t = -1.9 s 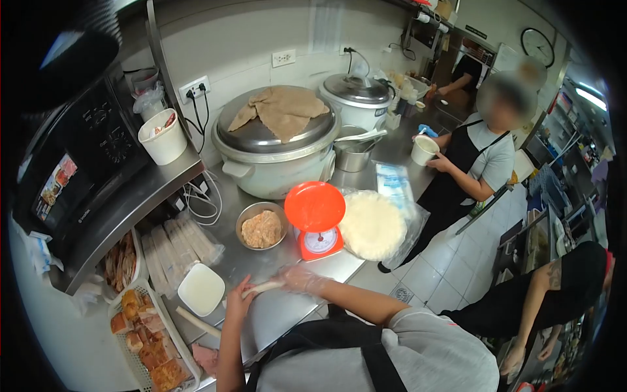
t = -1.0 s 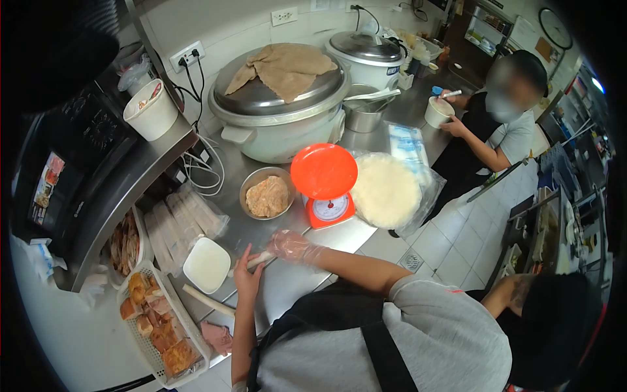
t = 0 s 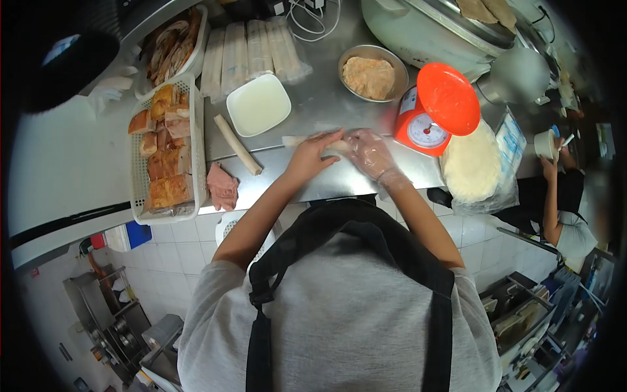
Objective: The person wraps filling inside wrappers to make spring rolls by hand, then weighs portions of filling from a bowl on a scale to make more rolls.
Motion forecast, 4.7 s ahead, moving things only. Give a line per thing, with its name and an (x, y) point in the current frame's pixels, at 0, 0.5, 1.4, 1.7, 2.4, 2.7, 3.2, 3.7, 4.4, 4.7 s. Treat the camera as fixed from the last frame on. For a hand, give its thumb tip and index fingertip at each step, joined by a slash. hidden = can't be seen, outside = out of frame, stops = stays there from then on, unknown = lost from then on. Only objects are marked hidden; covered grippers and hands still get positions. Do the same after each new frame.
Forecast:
spring roll: (321, 144) (322, 149) (337, 141) (344, 147) (399, 186) (389, 196) (404, 174) (355, 162) (381, 173) (386, 178)
left hand: (337, 158)/(343, 130) (372, 159)/(377, 138) (373, 125)/(354, 137) (375, 127)/(370, 133) (428, 132)/(429, 137) (423, 140)/(429, 139) (401, 127)/(399, 132) (312, 113)/(317, 116) (397, 162)/(405, 150) (403, 166)/(403, 158)
right hand: (348, 154)/(346, 136) (357, 158)/(361, 142) (334, 173)/(352, 137) (346, 151)/(359, 129) (423, 158)/(409, 117) (431, 161)/(411, 135) (393, 171)/(399, 129) (371, 181)/(375, 165) (400, 163)/(398, 156) (407, 166)/(410, 157)

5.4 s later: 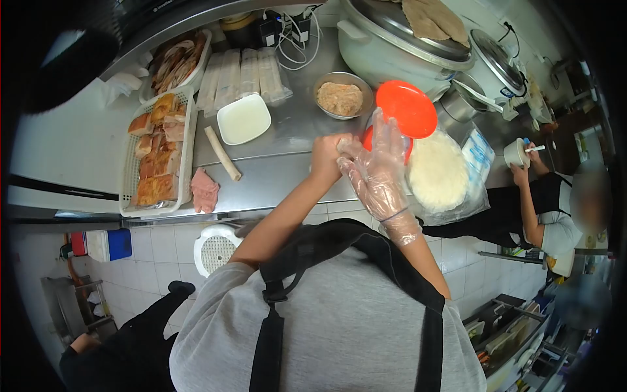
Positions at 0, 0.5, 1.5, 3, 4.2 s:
spring roll: (343, 159) (315, 164) (252, 173) (226, 155) (226, 155)
thin round spring roll wrapper: (438, 171) (438, 171) (438, 171) (440, 166) (464, 147)
left hand: (359, 150)/(354, 152) (336, 161)/(333, 156) (219, 143)/(208, 136) (417, 177)/(418, 178) (501, 126)/(499, 124)
right hand: (344, 163)/(347, 148) (313, 168)/(320, 154) (249, 181)/(251, 168) (420, 210)/(437, 184) (475, 158)/(497, 150)

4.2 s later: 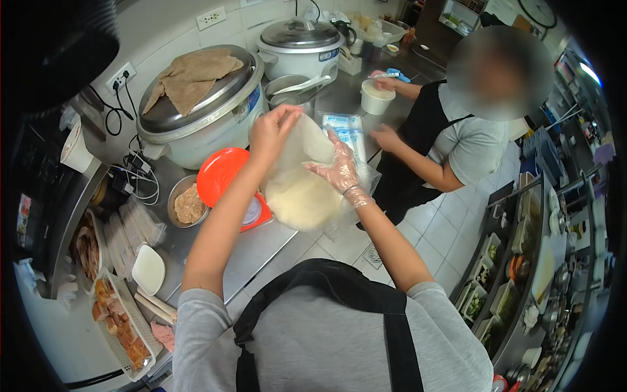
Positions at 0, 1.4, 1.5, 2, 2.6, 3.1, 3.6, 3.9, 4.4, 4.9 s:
thin round spring roll wrapper: (300, 157) (205, 269) (213, 268) (207, 275) (216, 269) stops
left hand: (298, 115)/(298, 113) (163, 245)/(153, 236) (183, 265)/(175, 257) (188, 287)/(187, 274) (191, 245)/(179, 232) (184, 218)/(186, 215) (191, 223)/(189, 217) stops
right hand: (310, 160)/(328, 130) (225, 257)/(228, 257) (233, 263)/(235, 261) (238, 280)/(241, 269) (188, 228)/(185, 207) (195, 221)/(201, 203) (198, 218)/(200, 207) (201, 221)/(205, 213) (195, 220)/(203, 210) (198, 213)/(204, 207)

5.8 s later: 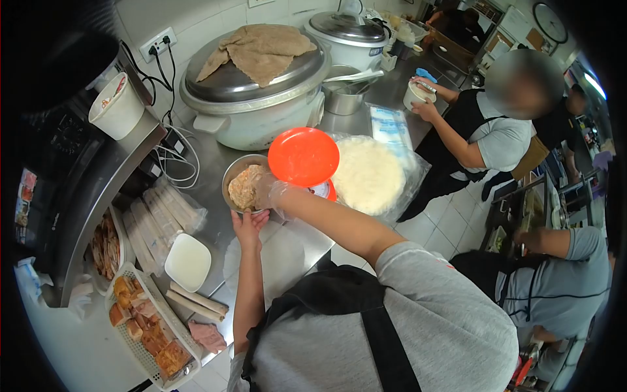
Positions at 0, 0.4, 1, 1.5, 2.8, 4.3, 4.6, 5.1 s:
left hand: (248, 209)/(236, 202) (248, 209)/(234, 201) (248, 209)/(234, 202) (251, 210)/(234, 206) (329, 246)/(313, 225) (263, 279)/(260, 268) (252, 275)/(249, 268) (250, 274)/(249, 268)
right hand: (254, 198)/(261, 191) (257, 201)/(262, 192) (255, 199)/(261, 190) (256, 202)/(257, 189) (296, 175)/(296, 167) (251, 189)/(258, 188) (260, 162)/(264, 161) (307, 135)/(310, 136)

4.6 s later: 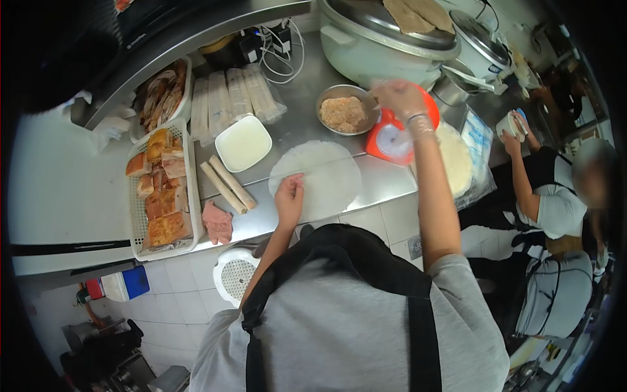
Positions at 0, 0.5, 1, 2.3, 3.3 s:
right hand: (376, 86)/(375, 89) (417, 94)/(418, 97) (424, 91)/(428, 90) (345, 114)/(348, 113) (429, 98)/(431, 97)

